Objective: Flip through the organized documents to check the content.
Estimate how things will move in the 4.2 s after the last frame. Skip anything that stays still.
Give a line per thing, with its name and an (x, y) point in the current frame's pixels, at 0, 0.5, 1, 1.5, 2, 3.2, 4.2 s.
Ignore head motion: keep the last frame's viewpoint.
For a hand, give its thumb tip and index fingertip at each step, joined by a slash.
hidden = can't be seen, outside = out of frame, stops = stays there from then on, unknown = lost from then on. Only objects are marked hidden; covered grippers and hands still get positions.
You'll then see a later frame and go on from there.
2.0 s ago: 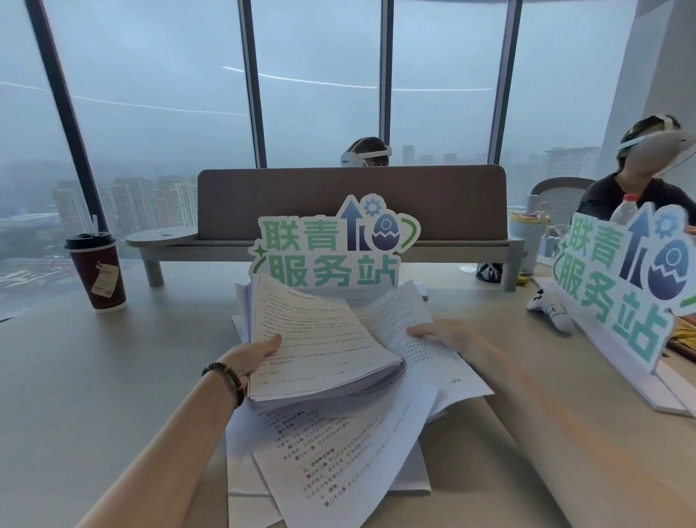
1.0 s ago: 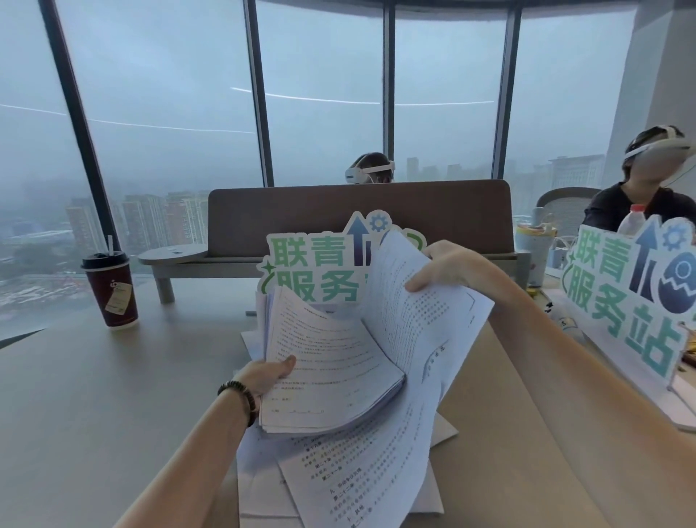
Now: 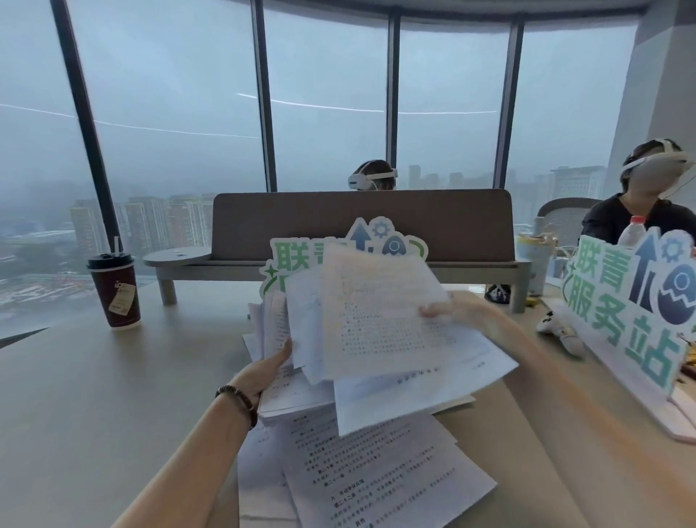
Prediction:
thick stack of printed documents: (296, 381) (296, 375) (302, 371) (348, 369) (360, 390) (354, 301) (354, 292)
small bunch of printed sheets: (391, 332) (397, 372) (391, 363) (380, 376) (370, 390) hidden hidden
left hand: (299, 334)/(302, 350) (314, 356)/(311, 360) (317, 353)/(320, 368) (312, 338)/(317, 341) (322, 373)/(319, 378) (318, 308)/(320, 296) (280, 288)/(311, 282)
right hand: (413, 315)/(420, 315) (416, 348)/(413, 351) (414, 349)/(414, 343) (407, 346)/(405, 345) (388, 364)/(393, 362) (401, 286)/(396, 274) (396, 265)/(408, 250)

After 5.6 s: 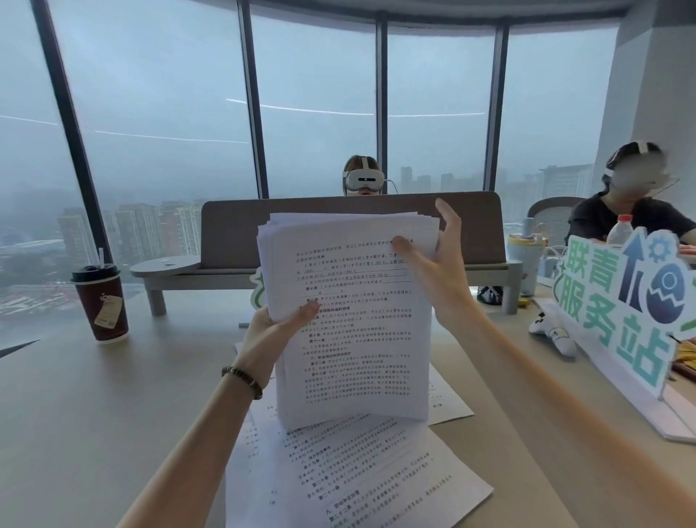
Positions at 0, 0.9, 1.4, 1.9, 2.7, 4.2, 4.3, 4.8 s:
thick stack of printed documents: (350, 318) (342, 318) (311, 377) (325, 380) (315, 383) (334, 394) (332, 394) (323, 397)
uneven bunch of printed sheets: (446, 401) (446, 401) (403, 377) (398, 364) (405, 367) (414, 356) (409, 344) (384, 290)
loose printed sheets: (364, 470) (364, 470) (364, 470) (364, 470) (364, 470) (384, 496) (379, 496) (373, 485)
left hand: (316, 309)/(315, 298) (317, 327)/(316, 331) (278, 367)/(280, 374) (292, 368)/(294, 374) (283, 370)/(285, 378) (302, 379)/(307, 384) (302, 380)/(306, 386) (296, 375)/(291, 383)
right hand: (396, 239)/(431, 202) (381, 308)/(390, 308) (394, 351)/(410, 365) (405, 372)/(419, 343) (415, 367)/(423, 358) (412, 347)/(420, 343) (407, 336)/(415, 333) (375, 264)/(379, 255)

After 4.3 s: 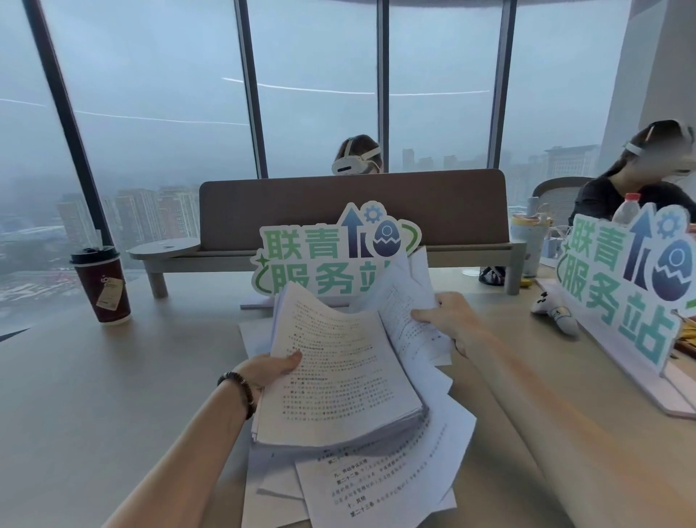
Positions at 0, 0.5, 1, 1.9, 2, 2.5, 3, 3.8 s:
thick stack of printed documents: (334, 372) (325, 375) (326, 371) (334, 379) (335, 376) (338, 366) (338, 351) (350, 358)
uneven bunch of printed sheets: (411, 321) (387, 263) (369, 223) (372, 352) (374, 348) (374, 346) (370, 343) (371, 358)
loose printed sheets: (381, 468) (375, 456) (384, 461) stops
left hand: (303, 359)/(308, 365) (298, 354)/(293, 362) (299, 352)/(297, 360) (310, 364)/(312, 359) (310, 363)/(312, 357) (298, 351)/(302, 350) (276, 323)/(281, 341) (279, 328)/(283, 336)
right hand: (409, 315)/(417, 312) (376, 242)/(381, 233) (392, 183)/(391, 181) (417, 325)/(417, 332) (415, 327)/(415, 334) (419, 344)/(415, 337) (412, 345)/(409, 340) (410, 352)/(399, 341)

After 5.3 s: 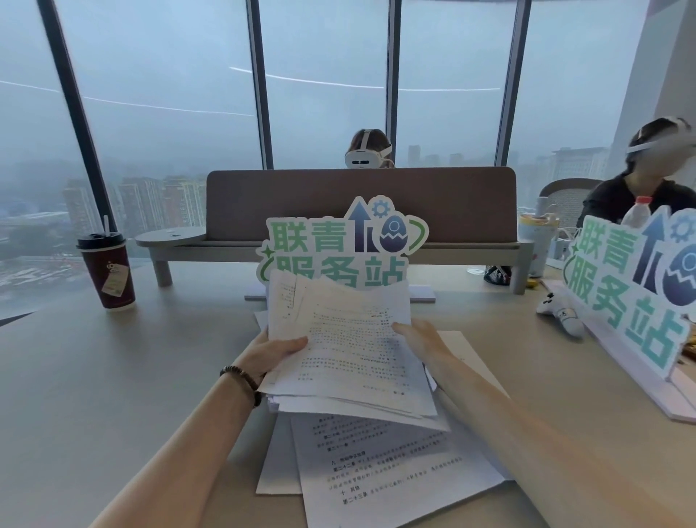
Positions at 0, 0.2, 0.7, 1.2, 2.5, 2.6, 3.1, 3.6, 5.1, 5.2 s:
thick stack of printed documents: (348, 351) (352, 338) (361, 275) (367, 274) (362, 286) (364, 286) (365, 288) (359, 286) (338, 350) (339, 347)
loose printed sheets: (389, 457) (389, 457) (389, 457) (389, 457) (389, 457) (389, 457) (389, 457) (389, 457) (405, 431) (405, 430)
left hand: (310, 345)/(308, 323) (313, 331)/(309, 308) (323, 301)/(316, 272) (325, 289)/(328, 280) (286, 255)/(327, 256) (284, 252)/(328, 251) (288, 275)/(314, 315) (285, 259)/(313, 303) (310, 344)/(308, 349) (309, 341)/(310, 344)
right hand: (389, 324)/(389, 323) (388, 318)/(384, 307) (406, 273)/(407, 253) (404, 261)/(420, 238) (409, 256)/(420, 250) (413, 244)/(421, 235) (409, 281)/(413, 280) (408, 278)/(410, 279) (399, 350)/(421, 350) (400, 353)/(424, 339)

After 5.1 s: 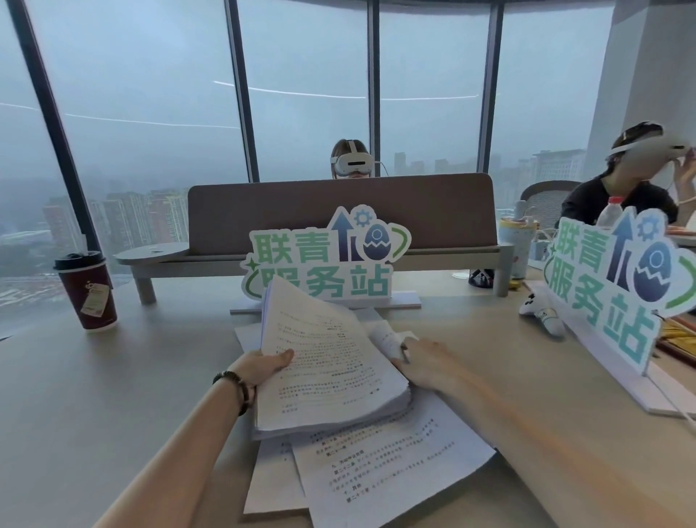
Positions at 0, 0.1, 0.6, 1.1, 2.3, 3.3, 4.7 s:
thick stack of printed documents: (324, 361) (325, 358) (301, 356) (296, 341) (311, 360) (310, 364) (337, 369)
loose printed sheets: (386, 441) (386, 440) (388, 431) (389, 416) (392, 415) (397, 410) (401, 390)
left hand: (295, 356)/(294, 362) (294, 353)/(296, 356) (271, 353)/(274, 354) (264, 341)/(271, 340) (281, 355)/(288, 356) (278, 357)/(286, 357) (305, 350)/(314, 348)
right hand: (384, 358)/(407, 357) (385, 361)/(410, 346) (403, 362)/(425, 342) (395, 382)/(428, 349) (413, 343)/(418, 350) (405, 346)/(404, 340) (400, 313)/(391, 331)

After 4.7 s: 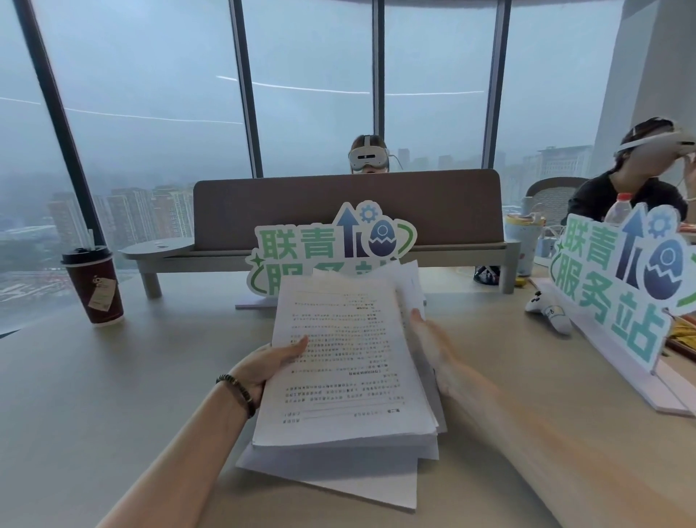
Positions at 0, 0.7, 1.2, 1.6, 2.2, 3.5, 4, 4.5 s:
thick stack of printed documents: (343, 365) (353, 325) (344, 267) (347, 276) (350, 265) (359, 281) (364, 285) (369, 291)
left hand: (311, 345)/(320, 344) (311, 322)/(310, 314) (303, 290)/(303, 277) (304, 295)/(299, 280) (306, 274)/(309, 266) (316, 266)/(319, 258) (317, 261)/(322, 263) (327, 269)/(335, 269)
right hand: (406, 309)/(397, 327) (386, 302)/(406, 275) (390, 257)/(414, 235) (391, 280)/(411, 256) (386, 261)/(418, 233) (403, 262)/(421, 242) (404, 244)/(449, 194) (402, 265)/(416, 246)

